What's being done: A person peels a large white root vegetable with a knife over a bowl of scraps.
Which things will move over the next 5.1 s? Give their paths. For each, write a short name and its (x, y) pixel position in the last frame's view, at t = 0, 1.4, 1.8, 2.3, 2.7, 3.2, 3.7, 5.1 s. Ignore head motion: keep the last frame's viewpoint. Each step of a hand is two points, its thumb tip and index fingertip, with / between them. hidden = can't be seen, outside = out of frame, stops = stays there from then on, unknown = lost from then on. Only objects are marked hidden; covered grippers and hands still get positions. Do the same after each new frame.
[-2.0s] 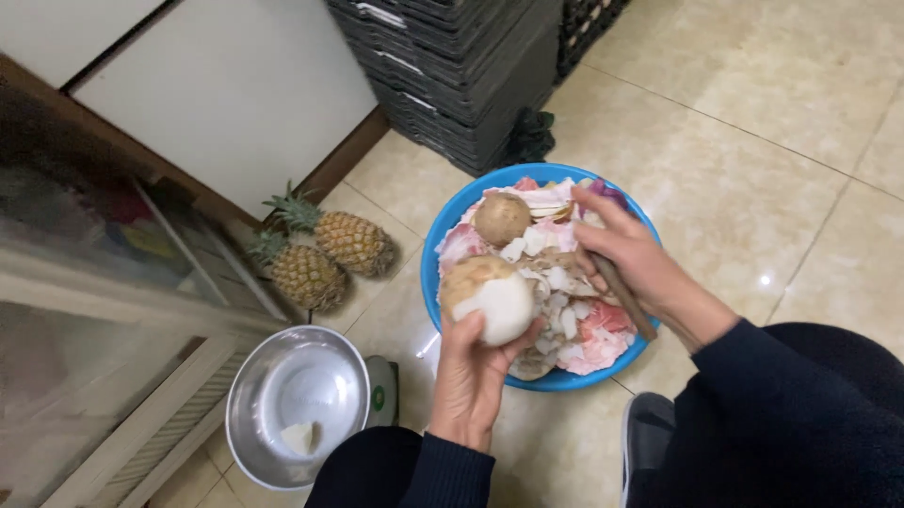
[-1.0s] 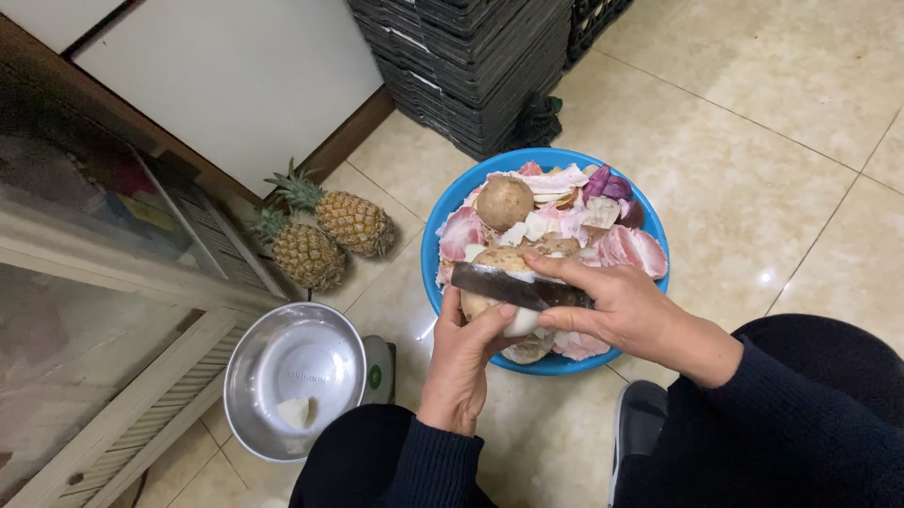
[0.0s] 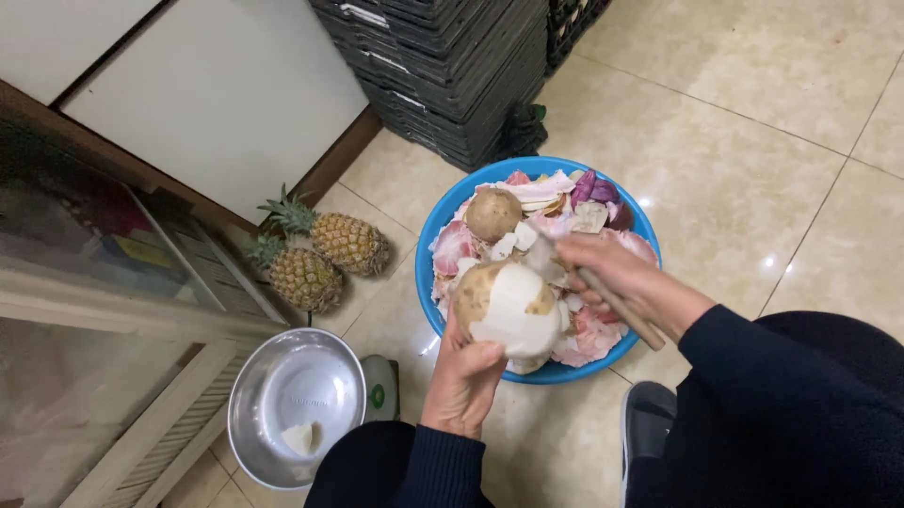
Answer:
large white partly peeled root vegetable: (507, 309) (494, 301) (498, 290) (495, 294) (499, 292) (477, 279) (474, 281) (472, 305)
wooden-handled knife with dark blade: (583, 274) (584, 258) (576, 272) (561, 287) (594, 256) (550, 322) (545, 302) (547, 306)
left hand: (508, 344)/(474, 268) (488, 340)/(485, 274) (497, 324)/(469, 268) (501, 323)/(465, 269) (493, 326)/(478, 264) (466, 308)/(477, 271) (471, 311)/(476, 275) (466, 337)/(463, 279)
right hand: (562, 242)/(557, 247) (570, 233)/(563, 240) (563, 276)/(538, 216) (541, 311)/(523, 261) (580, 232)/(572, 245) (530, 343)/(511, 267) (516, 326)/(506, 268) (538, 318)/(503, 265)

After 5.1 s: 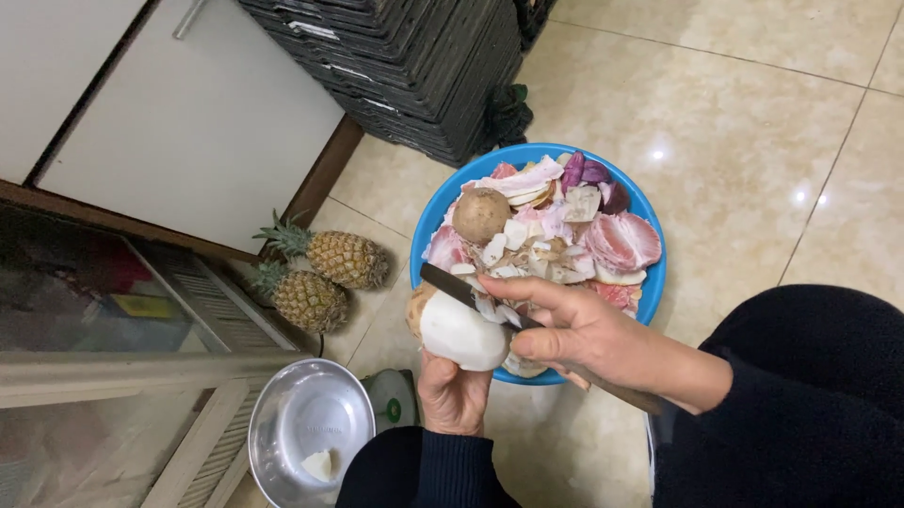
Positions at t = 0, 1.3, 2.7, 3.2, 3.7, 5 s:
large white partly peeled root vegetable: (459, 326) (456, 296) (445, 315) (449, 303) (447, 291) (452, 307)
wooden-handled knife with dark blade: (531, 327) (532, 323) (521, 324) (560, 295) (535, 346) (536, 325)
left hand: (454, 364)/(448, 297) (462, 332)/(466, 293) (447, 351)/(444, 293) (441, 338)/(454, 282) (455, 330)/(460, 288) (456, 345)/(455, 298)
right hand: (521, 344)/(483, 285) (505, 351)/(489, 279) (509, 340)/(479, 277) (546, 260)/(531, 273) (504, 370)/(495, 272) (518, 340)/(490, 270)

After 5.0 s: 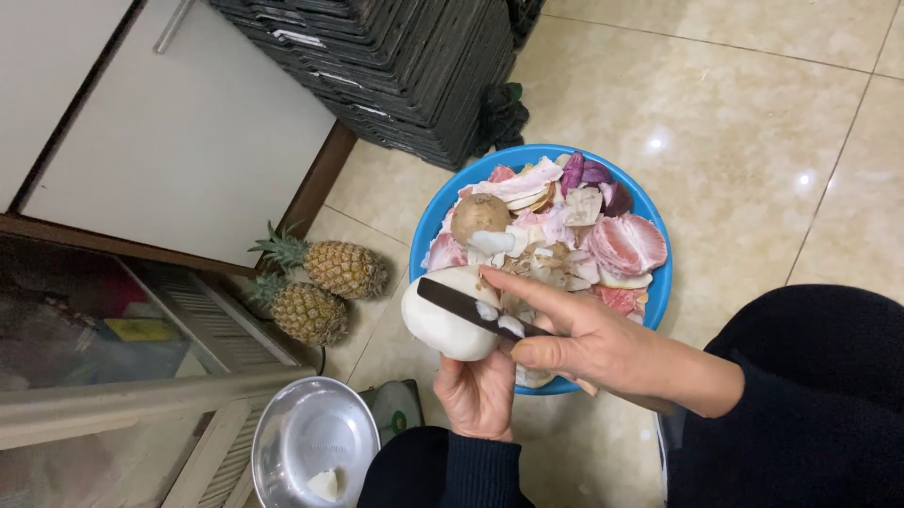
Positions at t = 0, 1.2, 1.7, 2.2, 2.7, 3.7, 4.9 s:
large white partly peeled root vegetable: (452, 313) (449, 313) (449, 315) (448, 315) (442, 316) (477, 312) (485, 320)
wooden-handled knife with dark blade: (537, 336) (533, 334) (555, 336) (525, 328) (547, 324) (553, 280) (577, 323)
left hand: (456, 353)/(455, 303) (450, 349)/(451, 297) (449, 356)/(452, 297) (450, 352)/(449, 300) (441, 354)/(452, 292) (477, 346)/(440, 290) (476, 350)/(461, 291)
right hand: (518, 354)/(489, 278) (517, 343)/(488, 301) (531, 316)/(488, 291) (510, 352)/(478, 289) (534, 289)/(511, 296) (548, 309)/(531, 226) (568, 355)/(524, 265)

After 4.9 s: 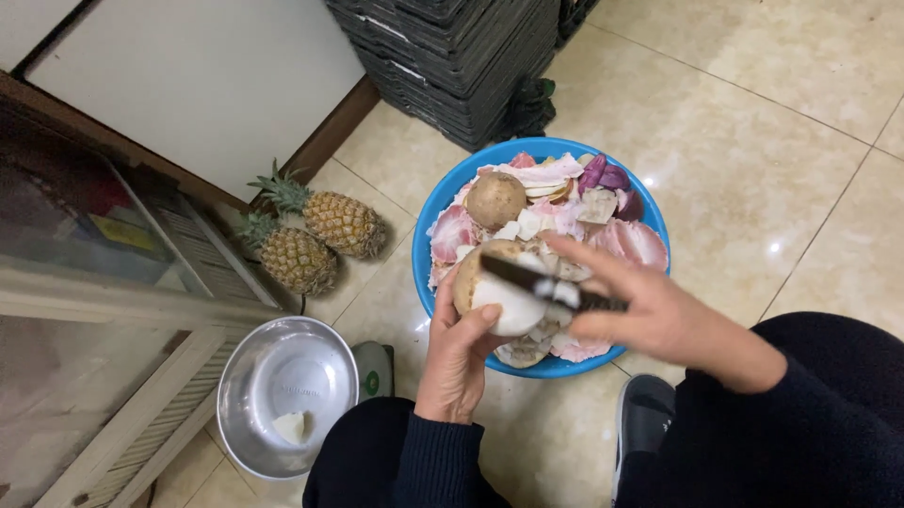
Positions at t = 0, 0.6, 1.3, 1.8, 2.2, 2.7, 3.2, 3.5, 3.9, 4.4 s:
large white partly peeled root vegetable: (500, 288) (498, 297) (507, 303) (501, 326) (492, 293) (497, 296) (489, 299) (491, 296) (491, 297) (476, 295)
wooden-handled knife with dark blade: (593, 301) (571, 311) (582, 297) (593, 276) (577, 313) (568, 293) (614, 341) (576, 317) (581, 307) (594, 315)
left hand: (492, 313)/(476, 259) (497, 315)/(470, 264) (506, 324)/(477, 264) (483, 356)/(472, 270) (480, 323)/(462, 264) (486, 325)/(463, 267) (472, 329)/(459, 257) (477, 326)/(459, 259) (480, 330)/(457, 259) (461, 326)/(471, 271)
right hand: (581, 330)/(549, 239) (545, 339)/(523, 273) (572, 278)/(551, 263) (566, 243)/(550, 238) (563, 335)/(534, 248) (548, 325)/(528, 269) (581, 318)/(534, 257) (551, 345)/(525, 267) (566, 290)/(535, 272) (578, 311)/(540, 241)

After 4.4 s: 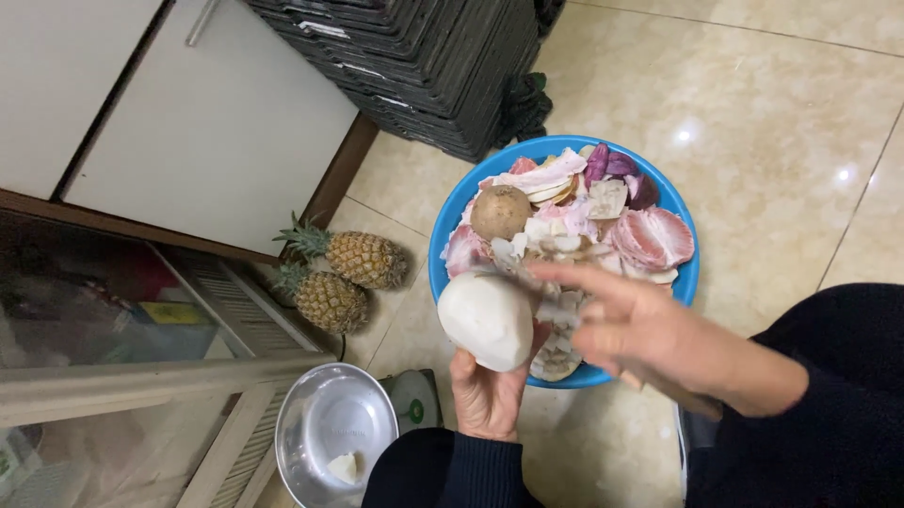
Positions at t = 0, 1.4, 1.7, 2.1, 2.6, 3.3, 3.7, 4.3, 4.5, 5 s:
large white partly peeled root vegetable: (486, 320) (488, 332) (485, 337) (495, 343) (505, 350) (497, 351) (492, 346) (495, 308) (487, 308) (484, 305)
wooden-handled knife with dark blade: (600, 336) (570, 334) (588, 345) (619, 340) (583, 341) (581, 346) (602, 312) (640, 252) (589, 320) (590, 294)
left hand: (473, 356)/(481, 293) (477, 363)/(483, 307) (477, 368)/(478, 310) (481, 366)/(486, 319) (488, 371)/(483, 302) (487, 367)/(489, 301) (480, 357)/(486, 295) (474, 333)/(469, 282) (464, 329)/(462, 285) (468, 322)/(452, 291)
right hand: (581, 335)/(538, 263) (559, 358)/(517, 296) (569, 321)/(527, 305) (590, 323)/(537, 268) (569, 351)/(525, 306) (564, 355)/(523, 295) (584, 281)/(547, 275) (630, 230)/(636, 248) (584, 328)/(554, 250) (571, 287)/(556, 240)

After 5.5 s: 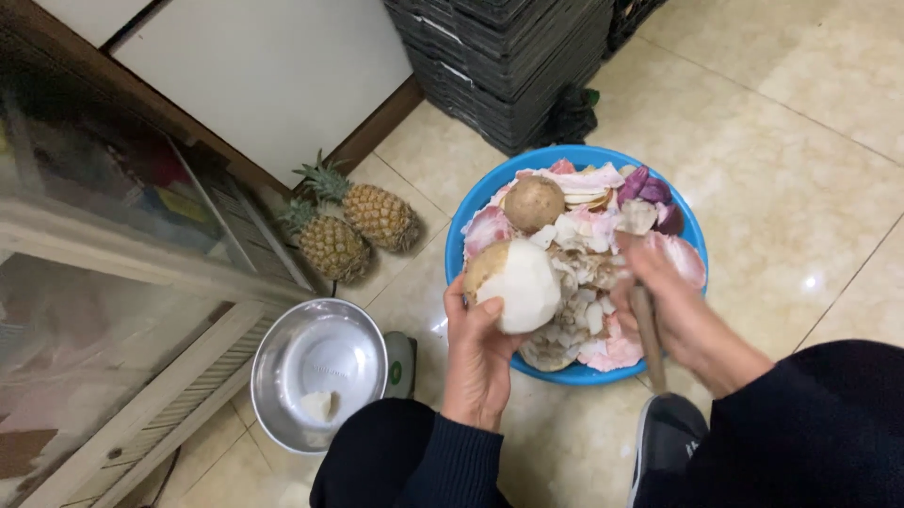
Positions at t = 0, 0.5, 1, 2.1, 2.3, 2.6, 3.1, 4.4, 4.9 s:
large white partly peeled root vegetable: (513, 285) (507, 298) (508, 302) (517, 303) (514, 310) (506, 297) (503, 296) (500, 301) (488, 297)
wooden-handled knife with dark blade: (637, 285) (642, 268) (611, 337) (613, 282) (611, 267) (636, 288) (584, 309) (614, 304) (570, 328)
left hand: (500, 303)/(474, 271) (493, 313)/(469, 270) (493, 319)/(479, 280) (501, 319)/(478, 274) (487, 331)/(483, 269) (483, 321)/(478, 268) (487, 316)/(477, 269) (477, 324)/(493, 282) (469, 324)/(480, 283)
right hand: (636, 256)/(620, 246) (626, 293)/(640, 211) (584, 363)/(557, 275) (606, 249)/(580, 237) (603, 242)/(582, 238) (615, 267)/(581, 220) (560, 331)/(541, 271) (616, 266)/(573, 270) (562, 347)/(535, 268)

